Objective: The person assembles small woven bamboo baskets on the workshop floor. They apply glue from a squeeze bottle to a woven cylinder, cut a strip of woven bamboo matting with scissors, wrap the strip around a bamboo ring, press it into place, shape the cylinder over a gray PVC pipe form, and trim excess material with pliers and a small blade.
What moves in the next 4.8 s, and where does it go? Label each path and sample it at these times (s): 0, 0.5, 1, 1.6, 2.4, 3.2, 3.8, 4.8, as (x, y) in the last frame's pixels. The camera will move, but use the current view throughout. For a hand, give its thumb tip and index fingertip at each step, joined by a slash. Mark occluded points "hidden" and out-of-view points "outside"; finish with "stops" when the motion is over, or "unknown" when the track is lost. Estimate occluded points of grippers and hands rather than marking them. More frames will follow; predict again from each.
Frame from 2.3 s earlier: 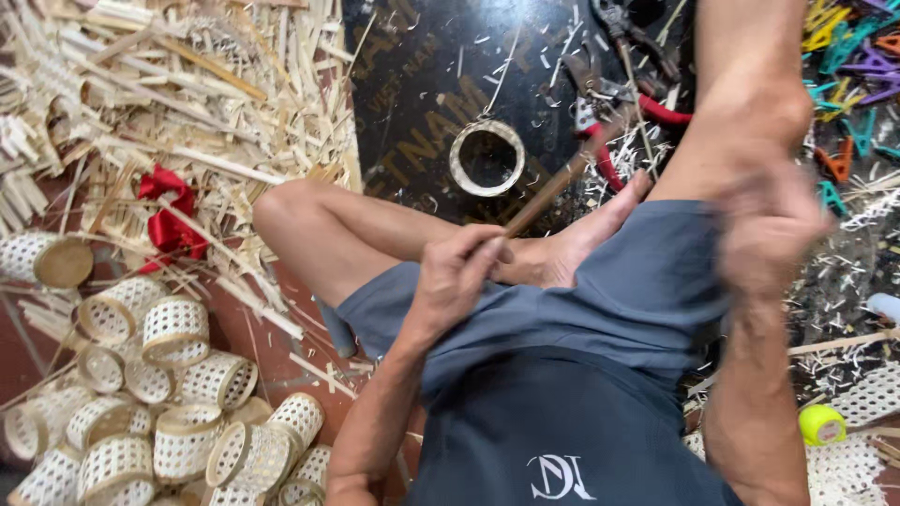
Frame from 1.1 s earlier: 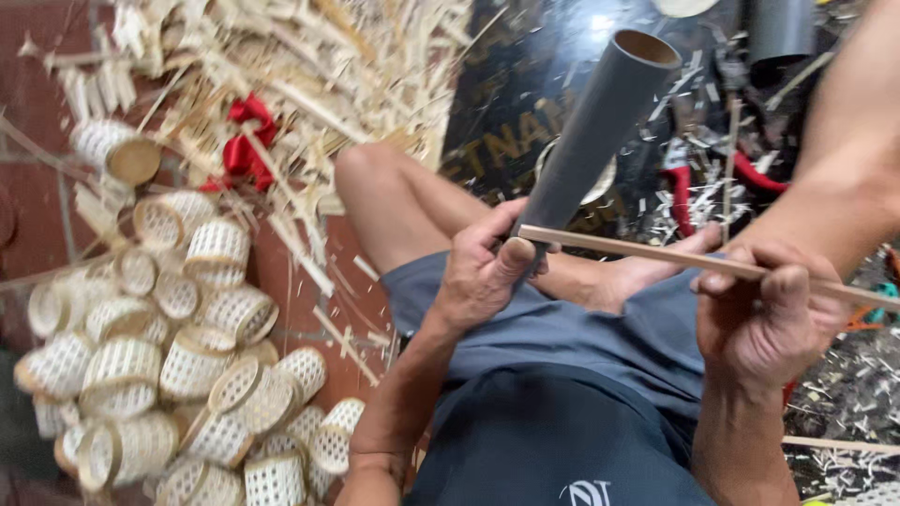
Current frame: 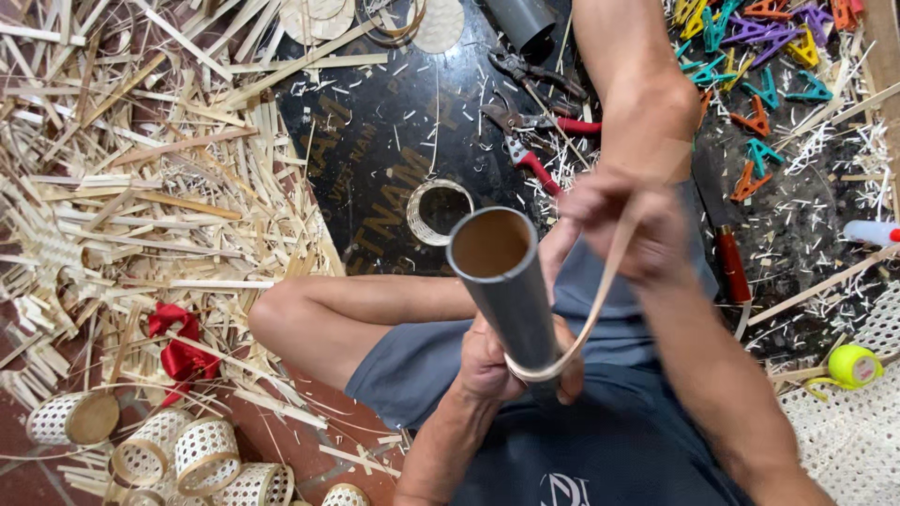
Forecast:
gray PVC pipe: (515, 306) (465, 333) (472, 143) (582, 260) (653, 202) (682, 237) (531, 264) (308, 395)
thin bamboo strip: (598, 302) (513, 381) (467, 241) (568, 330) (619, 238) (644, 268) (526, 306) (373, 358)
left hand: (521, 345)/(564, 366) (485, 308)/(521, 286) (459, 208)/(432, 170) (536, 310)/(592, 325) (598, 257)/(612, 194) (624, 287)/(631, 261) (513, 304)/(526, 286) (303, 378)/(289, 388)
right hand: (637, 215)/(598, 200) (383, 269)/(360, 301) (506, 294)/(520, 268) (573, 207)/(554, 243) (602, 249)/(628, 240) (667, 278)/(660, 222) (510, 281)/(491, 241) (384, 324)/(367, 319)

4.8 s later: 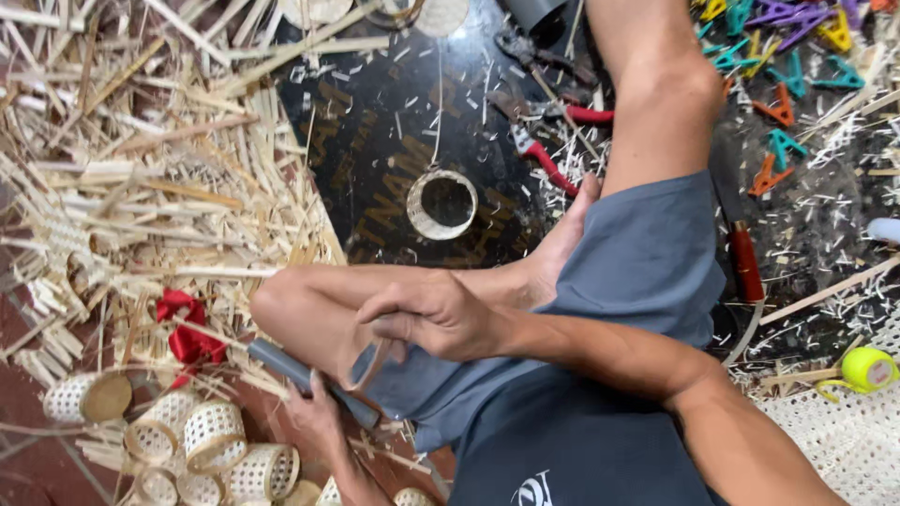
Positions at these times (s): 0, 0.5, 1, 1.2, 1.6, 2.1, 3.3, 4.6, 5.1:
gray PVC pipe: (312, 382) (280, 361) stops
thin bamboo strip: (368, 360) (394, 299) (414, 250) (409, 257) (413, 237) (361, 273) (376, 279) (401, 325) (358, 343)
dark metal pliers: (543, 63) (543, 63) (529, 32) (523, 60) (506, 140) (481, 253) (463, 314) (473, 295) (472, 293)
left hand: (307, 365)/(294, 375) (398, 309)/(397, 293) (409, 265)/(407, 248) (405, 268)/(405, 250) (408, 251)/(409, 233) (425, 255)/(423, 240) (423, 311)/(418, 312) (349, 335)/(327, 316) (159, 345)/(165, 324)
right hand: (380, 325)/(363, 320) (492, 160)/(476, 166) (540, 51)/(550, 36) (591, 11)/(592, 2) (645, 61)/(643, 52) (497, 282)/(487, 254) (483, 332)/(495, 350) (479, 317)/(509, 311) (494, 310)/(504, 292)

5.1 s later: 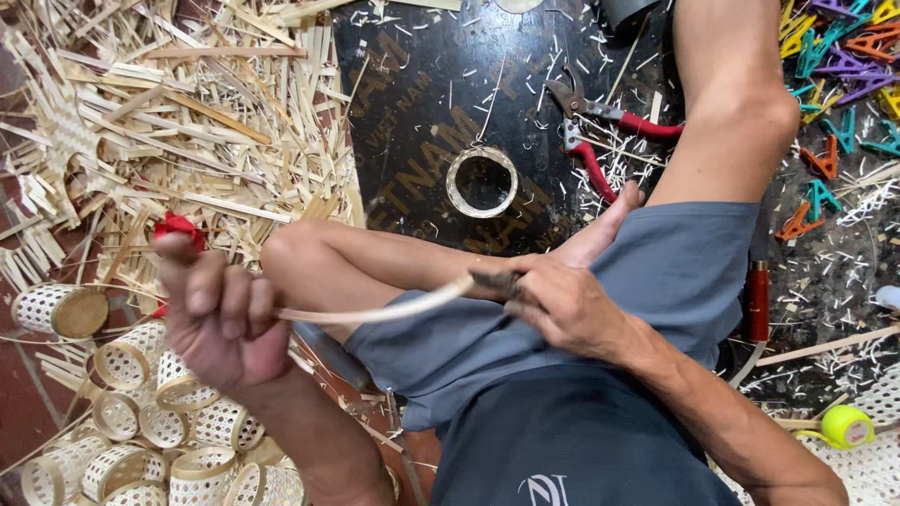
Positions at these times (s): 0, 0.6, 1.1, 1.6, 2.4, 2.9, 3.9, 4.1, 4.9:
thin bamboo strip: (380, 312) (382, 233) (404, 225) (425, 219) (474, 233) (392, 237) (354, 247) (362, 270) (534, 280)
dark metal pliers: (502, 285) (524, 246) (526, 276) (513, 285) (524, 244) (518, 264) hidden hidden hidden
red-handled knife: (758, 288) (758, 288) (758, 288) (758, 288) (758, 288) (758, 288) hidden hidden (776, 231)
left hand: (178, 272)/(192, 251) (474, 240)/(477, 225) (490, 268)/(482, 264) (472, 270)/(472, 268) (470, 248)/(472, 238) (482, 258)/(476, 255) (373, 255)/(357, 234) (365, 292)/(349, 268) (525, 281)/(541, 248)
right hand: (515, 307)/(529, 292) (523, 273)/(540, 256) (531, 307)/(543, 306) (514, 312)/(519, 305) (528, 283)/(518, 251) (525, 285)/(535, 269) (515, 158)/(539, 150) (541, 57)/(576, 48) (752, 251)/(793, 221)

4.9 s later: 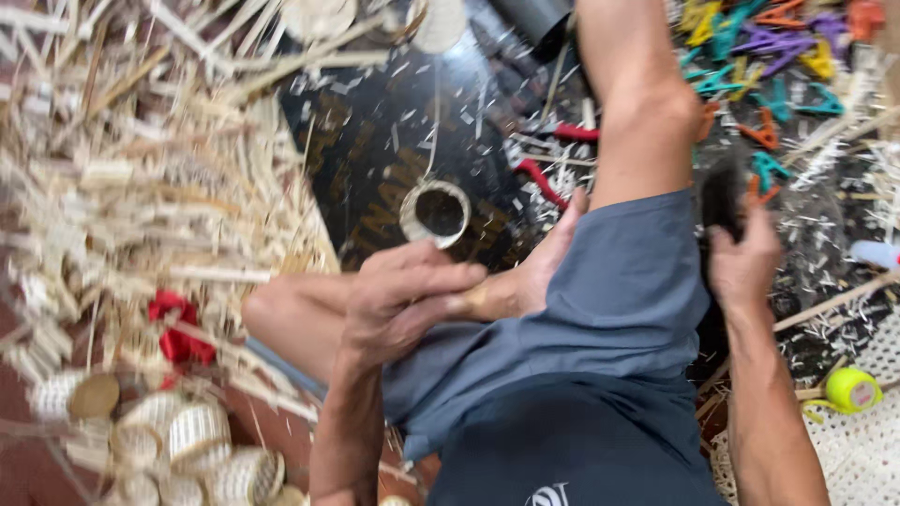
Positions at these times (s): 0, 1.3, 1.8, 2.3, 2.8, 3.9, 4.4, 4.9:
thin bamboo strip: (472, 298) (495, 343) (521, 358) (515, 355) (565, 365) (679, 296) (348, 105) (449, 145)
thin bamboo strip (split half): hidden hidden hidden hidden (633, 389) (721, 286) (359, 93) (347, 180)
red-handled knife: (723, 204) (579, 384) (574, 383) hidden hidden (539, 323) hidden hidden
left hand: (465, 299)/(472, 267) (480, 357)/(487, 328) (505, 366)/(503, 333) (474, 307)/(463, 302) (475, 285)/(466, 273) (553, 242)/(554, 227) (362, 123)/(341, 116) (371, 211)/(369, 189)
right hand: (713, 225)/(742, 191) (581, 385)/(517, 327) (591, 400)/(548, 347) (554, 384)/(518, 325) (553, 320)/(530, 335) (534, 265)/(519, 241) (714, 208)/(738, 171) (705, 170)/(691, 165)

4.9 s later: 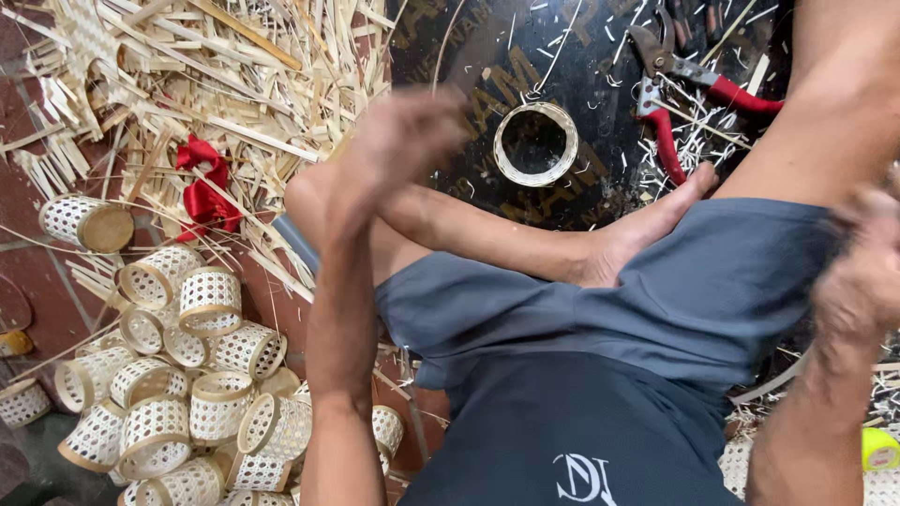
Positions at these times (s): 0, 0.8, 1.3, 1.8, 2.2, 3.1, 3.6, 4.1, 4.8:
thin bamboo strip: (562, 76) (704, 201) (677, 220) (587, 248) (547, 135) (547, 133) (544, 131) (538, 134) (535, 135)
woven bamboo cylinder: (534, 143) (534, 143) (534, 143) (534, 143) (534, 143) (546, 161) (547, 157) (544, 161) (537, 164)
left hand: (456, 131)/(459, 103) (509, 145)/(499, 136) (542, 151)/(554, 129) (448, 241)/(470, 237) (524, 250)/(532, 233) (524, 232)/(530, 213) (537, 208)/(541, 197) (532, 205)/(528, 210) (514, 205)/(516, 203)
right hand: (858, 201)/(841, 190) outside (876, 215)/(844, 205) (770, 191)/(728, 190) (594, 243)/(587, 223) (576, 233)/(572, 214) (581, 232)/(574, 212) (578, 228)/(569, 210) (575, 227)/(565, 210)

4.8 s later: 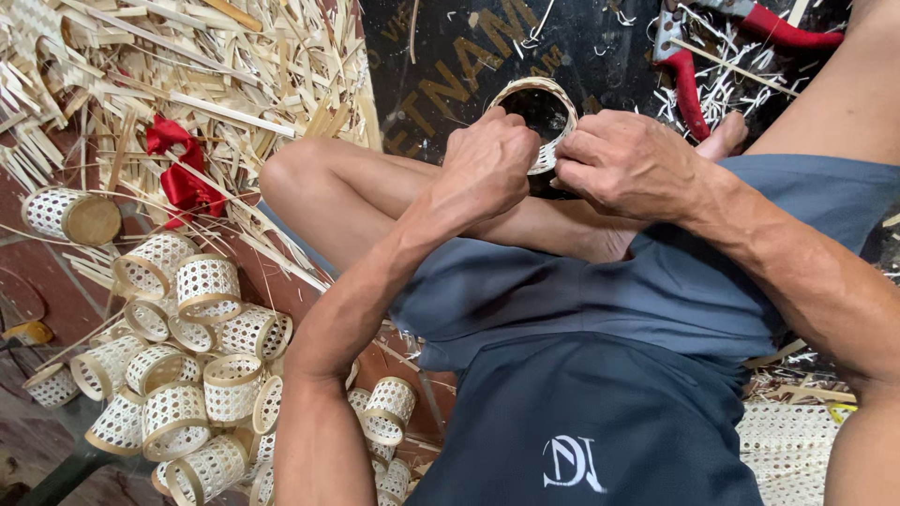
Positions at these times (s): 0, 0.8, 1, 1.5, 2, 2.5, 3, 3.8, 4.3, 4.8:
thin bamboo strip: (534, 82) (536, 86) (540, 87) (524, 92) (529, 89) (549, 118) (553, 128) (545, 125) (504, 127) (502, 115)
woven bamboo cylinder: (533, 124) (536, 124) (537, 126) (536, 127) (525, 117) (521, 102) (521, 97) (524, 98) (532, 148) (536, 147)
left hand: (513, 165)/(515, 163) (509, 192)/(518, 178) (504, 193)/(508, 184) (508, 190)/(525, 176) (519, 190)/(539, 168) (523, 207)/(537, 181) (522, 217)/(532, 192) (528, 210)/(542, 184) (526, 203)/(537, 185) (522, 193)/(538, 179)
right hand: (582, 189)/(571, 170) (542, 174)/(553, 166) (537, 170)/(549, 160) (553, 166)/(554, 167) (577, 168)/(577, 164) (591, 200)/(590, 178) (592, 209)/(593, 188) (604, 205)/(591, 182) unknown

